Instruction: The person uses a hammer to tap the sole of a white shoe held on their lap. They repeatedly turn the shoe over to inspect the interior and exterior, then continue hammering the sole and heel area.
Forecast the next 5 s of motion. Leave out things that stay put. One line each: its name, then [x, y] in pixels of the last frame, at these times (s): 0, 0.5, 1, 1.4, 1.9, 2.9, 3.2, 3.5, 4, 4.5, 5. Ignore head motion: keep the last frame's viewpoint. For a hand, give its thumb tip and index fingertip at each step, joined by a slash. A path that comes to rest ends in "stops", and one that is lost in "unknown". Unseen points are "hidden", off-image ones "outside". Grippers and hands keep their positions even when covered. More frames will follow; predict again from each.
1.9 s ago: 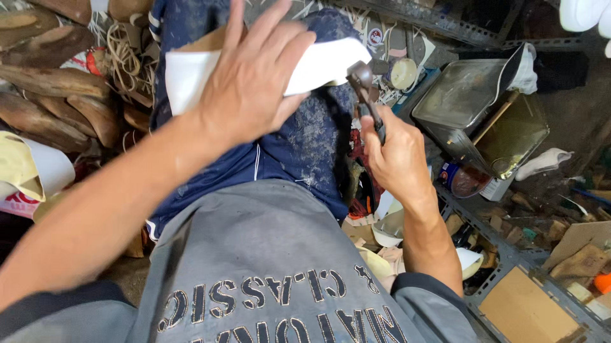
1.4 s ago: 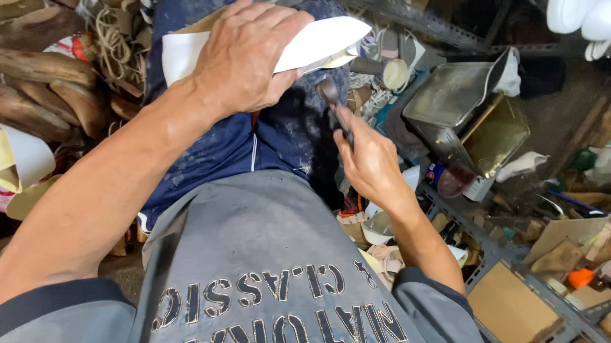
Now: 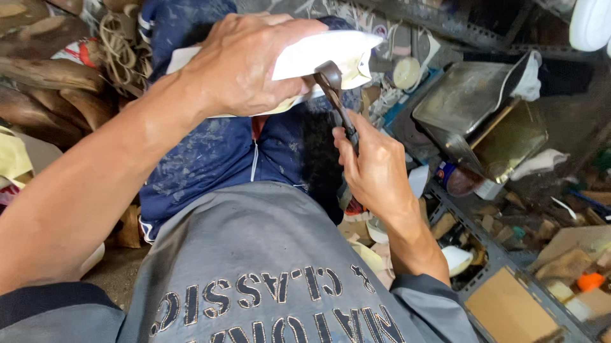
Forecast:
white shoe on wooden last: [277, 69] [276, 67] [279, 84] [273, 77] [280, 76] [278, 137] [271, 128] [225, 100] [238, 101] [246, 111] [250, 110]
metal pincers: [338, 102] [333, 101] [328, 127] [325, 120] [338, 114] [384, 122] [390, 118] [330, 169] [339, 141] stops
left hand: [302, 92]/[320, 34] [306, 91]/[314, 38] [294, 117]/[328, 62] [315, 94]/[310, 54] [310, 79]/[299, 54] [281, 218]/[292, 206] [249, 163]/[251, 142] [174, 89]/[249, 61] [185, 81]/[254, 62] [190, 79]/[266, 68] [196, 79]/[271, 69]
right hand: [345, 140]/[341, 116] [341, 131]/[333, 107] [331, 149]/[334, 148] [330, 140]/[330, 139] [334, 148]/[358, 120] [366, 134]/[365, 122] [359, 136]/[361, 123] [322, 182]/[314, 177] [333, 152]/[321, 150] stops

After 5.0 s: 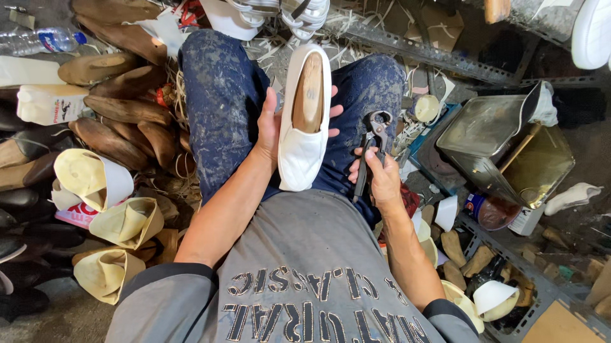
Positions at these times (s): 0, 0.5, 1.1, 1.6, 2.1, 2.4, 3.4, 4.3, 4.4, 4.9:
white shoe on wooden last: [305, 118] [296, 105] [298, 105] [303, 115] [288, 90] [269, 99] [282, 106] [290, 108] [290, 108] [298, 109]
left hand: [268, 92]/[322, 87] [262, 87]/[310, 77] [263, 88]/[313, 79] [268, 92]/[326, 87] [272, 109]/[301, 82] [231, 112]/[268, 80] [240, 106]/[289, 86] [246, 111]/[295, 90] [248, 110]/[297, 90] [293, 136]/[291, 96]
right hand: [369, 157]/[358, 156] [370, 154]/[358, 157] [371, 154]/[358, 156] [370, 154]/[358, 156] [369, 155]/[359, 155] [367, 155]/[356, 154] [368, 155]/[357, 155] [368, 154]/[357, 154] [367, 154]/[356, 154] [361, 169]/[357, 169]

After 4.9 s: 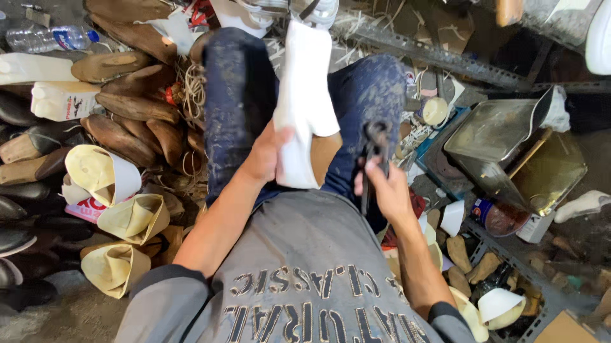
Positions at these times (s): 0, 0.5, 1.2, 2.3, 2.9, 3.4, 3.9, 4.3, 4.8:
white shoe on wooden last: [305, 110] [338, 117] [340, 120] [353, 129] [374, 147] [378, 157] [355, 141] [332, 134] [328, 130]
metal pincers: [374, 157] [353, 206] [353, 206] [353, 206] [376, 218] [415, 201] [408, 179] [519, 2] [367, 202]
left hand: [299, 137]/[298, 96] [339, 151]/[309, 111] [307, 123]/[308, 123] [358, 117]/[346, 79] [374, 159]/[387, 106] [381, 176]/[398, 131] [360, 145]/[368, 89] [337, 107]/[338, 91] [337, 109]/[336, 84]
right hand: [367, 171]/[363, 171] [362, 160]/[381, 146] [371, 128]/[366, 129] [367, 198]/[378, 201] [396, 234]/[370, 231] [420, 240]/[395, 215] [406, 203]/[395, 212] [499, 49]/outside [391, 197]/[384, 179]

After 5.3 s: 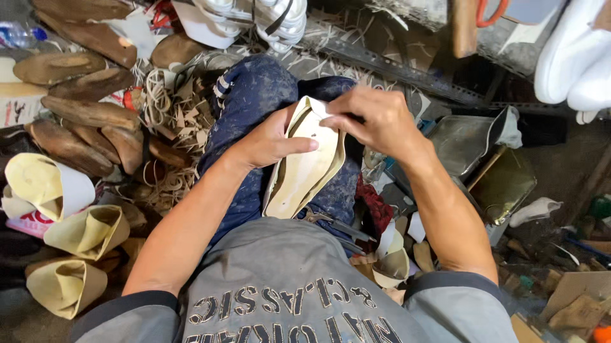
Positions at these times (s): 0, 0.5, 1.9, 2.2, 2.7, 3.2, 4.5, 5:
left hand: [320, 150]/[324, 120] [320, 144]/[325, 115] [309, 133]/[315, 105] [312, 135]/[318, 108] stops
right hand: [326, 124]/[329, 115] [325, 116]/[326, 98] outside outside outside [350, 90]/[360, 58] outside outside

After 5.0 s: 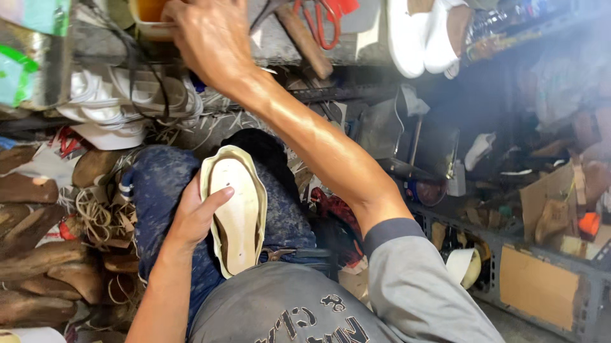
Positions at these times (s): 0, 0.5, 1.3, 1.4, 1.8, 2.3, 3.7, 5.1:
wooden shoe last: hidden hidden hidden hidden hidden hidden [104, 289] outside
white leather shoe upper: hidden hidden hidden hidden hidden hidden [237, 210] [295, 191]
left hand: [231, 194]/[228, 168] [232, 191]/[228, 163] [230, 189]/[225, 159] [230, 191]/[226, 160] [173, 175]/[226, 162] [164, 184]/[222, 160] [106, 263]/[106, 238] outside

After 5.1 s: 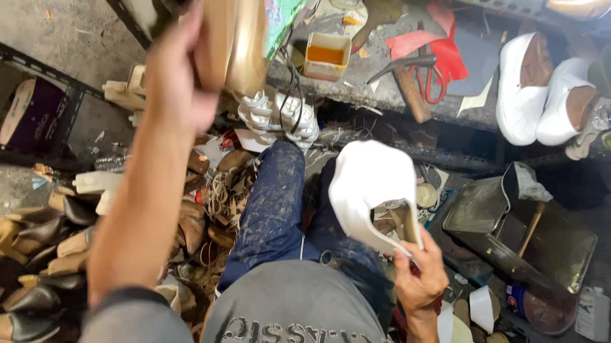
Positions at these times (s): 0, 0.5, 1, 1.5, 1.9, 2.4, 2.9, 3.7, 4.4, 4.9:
wooden shoe last: [232, 40] [291, 177] [348, 180] [325, 180] [322, 182] [319, 181] [316, 180] [317, 180] [314, 185] [312, 185]
white leather shoe upper: [375, 195] [433, 156] [322, 157] [304, 179] [302, 181] [298, 179] [298, 177] [296, 178] [302, 182] [301, 181]
left hand: [192, 12]/[221, 4] [278, 188]/[300, 177] [242, 170]/[276, 164] [242, 182]/[245, 185] [244, 183]/[246, 186] [244, 183]/[246, 187] [244, 179]/[243, 181] [247, 177]/[245, 178] [240, 182]/[239, 185] [237, 185]/[237, 187]
right hand: [399, 252]/[403, 245] [461, 230]/[471, 224] [390, 199]/[401, 177] [350, 200]/[358, 165] [349, 193]/[350, 172] [343, 194]/[342, 173] [346, 195]/[345, 172] [348, 194]/[347, 174] [353, 199]/[360, 165] [363, 179]/[354, 174]

